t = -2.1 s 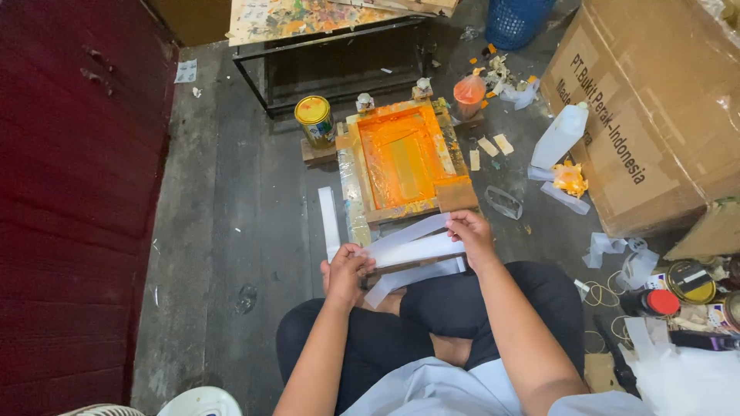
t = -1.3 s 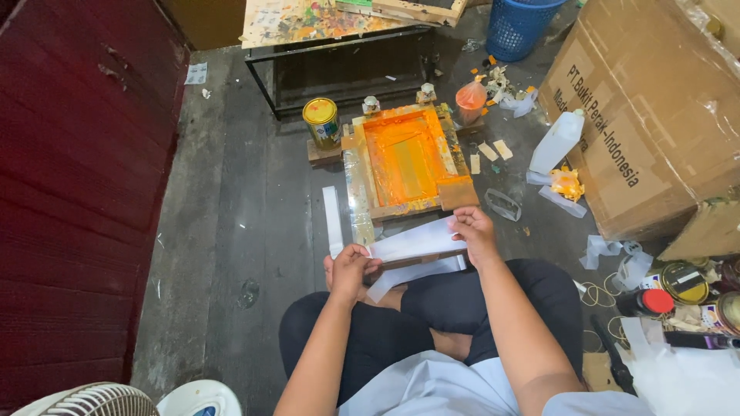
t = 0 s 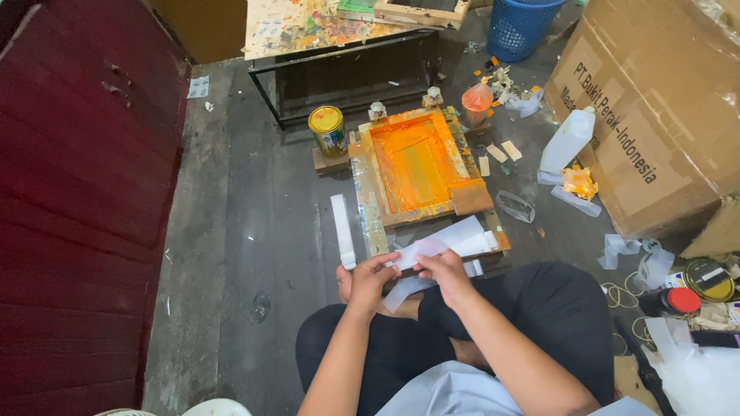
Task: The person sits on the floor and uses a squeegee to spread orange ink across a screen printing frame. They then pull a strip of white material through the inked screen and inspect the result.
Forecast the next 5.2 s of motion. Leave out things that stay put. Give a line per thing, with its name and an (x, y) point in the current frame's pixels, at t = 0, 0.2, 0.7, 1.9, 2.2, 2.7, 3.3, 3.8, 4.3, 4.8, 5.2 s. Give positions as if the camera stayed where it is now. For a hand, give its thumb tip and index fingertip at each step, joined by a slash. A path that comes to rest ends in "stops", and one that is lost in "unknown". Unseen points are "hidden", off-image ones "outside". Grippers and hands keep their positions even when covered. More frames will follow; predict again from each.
translucent white strip: (436, 242) (437, 242) (444, 243) (402, 223) (359, 217) (330, 221) stops
left hand: (397, 270)/(397, 255) (400, 270)/(399, 254) (399, 271)/(398, 255) (364, 255)/(364, 242) (343, 251)/(344, 244) (334, 256)/(340, 249) (339, 258)/(342, 248) (340, 258)/(340, 247) (340, 255)/(337, 247) (362, 255)/(351, 242) (365, 257)/(353, 245)
right hand: (417, 255)/(421, 253) (398, 260)/(402, 257) (436, 248)/(439, 249) (438, 205)/(436, 196) (383, 191)/(379, 187) (328, 188)/(327, 188) (332, 195)/(333, 194) (337, 195)/(339, 196) (338, 199)/(337, 196) (339, 205)/(331, 197) (336, 204)/(330, 199)

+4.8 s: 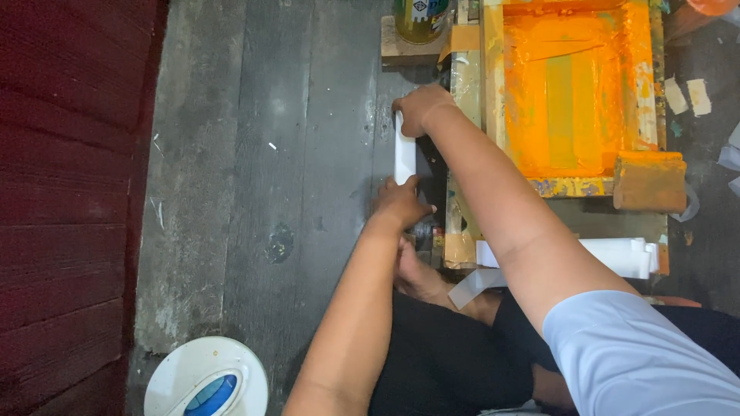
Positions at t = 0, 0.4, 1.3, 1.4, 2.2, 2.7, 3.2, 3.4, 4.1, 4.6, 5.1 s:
translucent white strip: (405, 157) (404, 157) (416, 175) stops
translucent white strip: hidden hidden hidden hidden (528, 250) (519, 240) (517, 241) (521, 245) (569, 190) (584, 229) (592, 242)
left hand: (431, 207)/(415, 180) (434, 209)/(416, 182) (441, 189)/(404, 152) (436, 192)/(400, 157) (473, 258)/(474, 231) (476, 254)/(476, 243) (473, 253)/(472, 245) (476, 258)/(479, 241) (552, 272)/(548, 248) (555, 285)/(541, 293) (548, 296)/(536, 293)
right hand: (412, 125)/(398, 107) (408, 124)/(397, 111) (419, 150)/(403, 105) (445, 186)/(429, 146) (573, 248)/(568, 235) (561, 251)/(552, 237) (566, 242)/(556, 242) (573, 240)/(565, 243) (566, 241)/(568, 232) (596, 213)/(596, 210) (647, 195)/(641, 194)

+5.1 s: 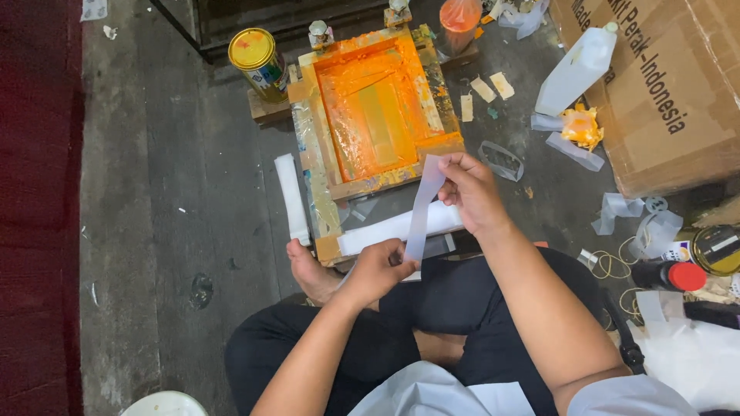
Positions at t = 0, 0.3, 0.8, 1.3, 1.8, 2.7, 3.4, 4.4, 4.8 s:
translucent white strip: (422, 210) (421, 208) (429, 218) (431, 215) (429, 211) (431, 198) (419, 183) (426, 200) (429, 206)
left hand: (413, 267)/(404, 267) (421, 264)/(401, 255) (417, 264)/(412, 251) (414, 264)/(420, 255) (409, 258)/(419, 252) (405, 251)/(416, 247) (402, 243)/(413, 241) (406, 251)/(417, 248) (407, 260)/(418, 259)
right hand: (441, 163)/(441, 164) (446, 159)/(443, 160) (463, 149)/(437, 146) (454, 156)/(440, 142) (453, 155)/(435, 150) (420, 181)/(414, 168) (392, 244)/(385, 223) (427, 175)/(418, 176) (446, 157)/(428, 165)

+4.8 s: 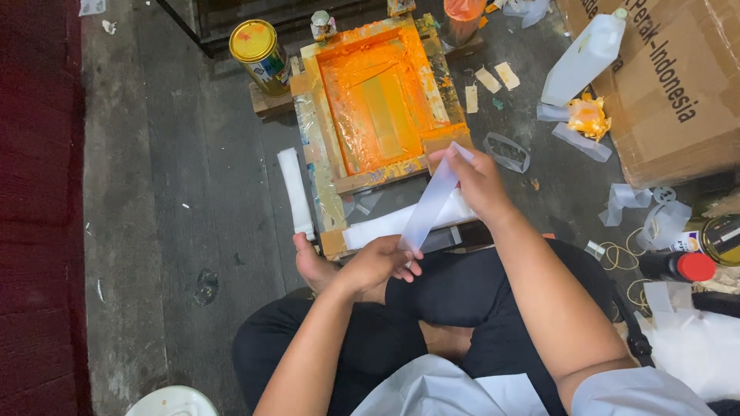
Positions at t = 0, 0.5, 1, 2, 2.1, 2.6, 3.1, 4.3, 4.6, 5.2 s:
translucent white strip: (432, 200) (430, 201) (410, 205) (347, 241) (352, 246) (358, 182) (367, 162) (381, 168) hidden hidden
orange-inked wooden screen printing frame: (375, 104) (375, 104) (375, 104) (371, 106) (368, 99) (362, 78) (354, 74) (365, 88) (366, 106) (364, 108)
wooden squeegee: (443, 142) (443, 142) (443, 142) (408, 159) (408, 146) (429, 48) (399, 7) (413, 68) (413, 119) (415, 131)
left hand: (410, 254)/(421, 253) (402, 255)/(415, 255) (387, 257)/(404, 258) (335, 269)/(347, 268) (337, 275)/(349, 274) (375, 210)/(367, 194) (386, 194)/(361, 173) (355, 182)/(340, 175) (343, 179)/(302, 152) (336, 171)/(315, 157)
right hand: (449, 150)/(431, 158) (455, 147)/(438, 149) (443, 183)/(433, 134) (426, 164)/(419, 141) (425, 154)/(417, 130) (411, 111)/(403, 102) (408, 109)/(396, 104) (415, 147)/(404, 106) (415, 176)/(394, 131) (414, 182)/(410, 117)

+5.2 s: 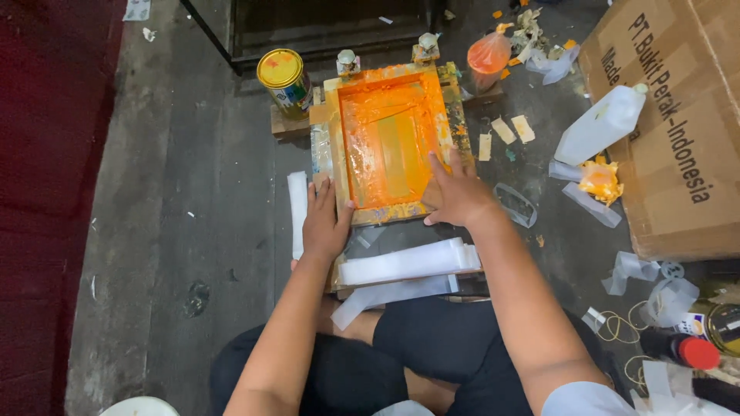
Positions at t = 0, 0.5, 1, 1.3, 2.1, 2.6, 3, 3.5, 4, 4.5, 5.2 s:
wooden squeegee: (444, 185) (449, 187) (448, 180) (452, 184) (393, 130) (399, 174) (392, 154) (393, 157) (389, 170) (385, 157) (384, 146)
right hand: (429, 222)/(433, 157) (448, 202)/(434, 165) (450, 192)/(439, 166) (454, 199)/(440, 173) (404, 138)/(383, 123) (397, 184)/(386, 173) (397, 160)/(378, 150) (397, 165)/(382, 150) (393, 178)/(383, 173) (388, 168)/(375, 148) (395, 153)/(374, 142)

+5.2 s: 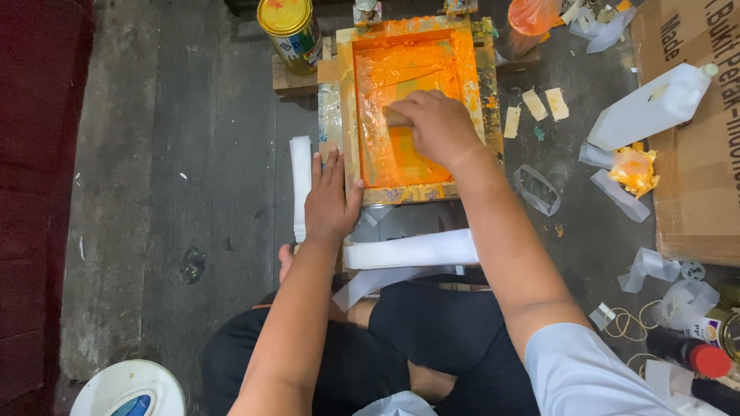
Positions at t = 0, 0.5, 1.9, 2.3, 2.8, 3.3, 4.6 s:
wooden squeegee: (404, 116) (406, 148) (406, 134) (411, 124) (410, 167) (410, 122) (411, 139)
right hand: (417, 124)/(393, 110) (411, 160)/(397, 143) (412, 143)/(392, 130) (419, 135)/(397, 113) (419, 174)/(399, 166) (422, 130)/(396, 111) (419, 151)/(401, 135)

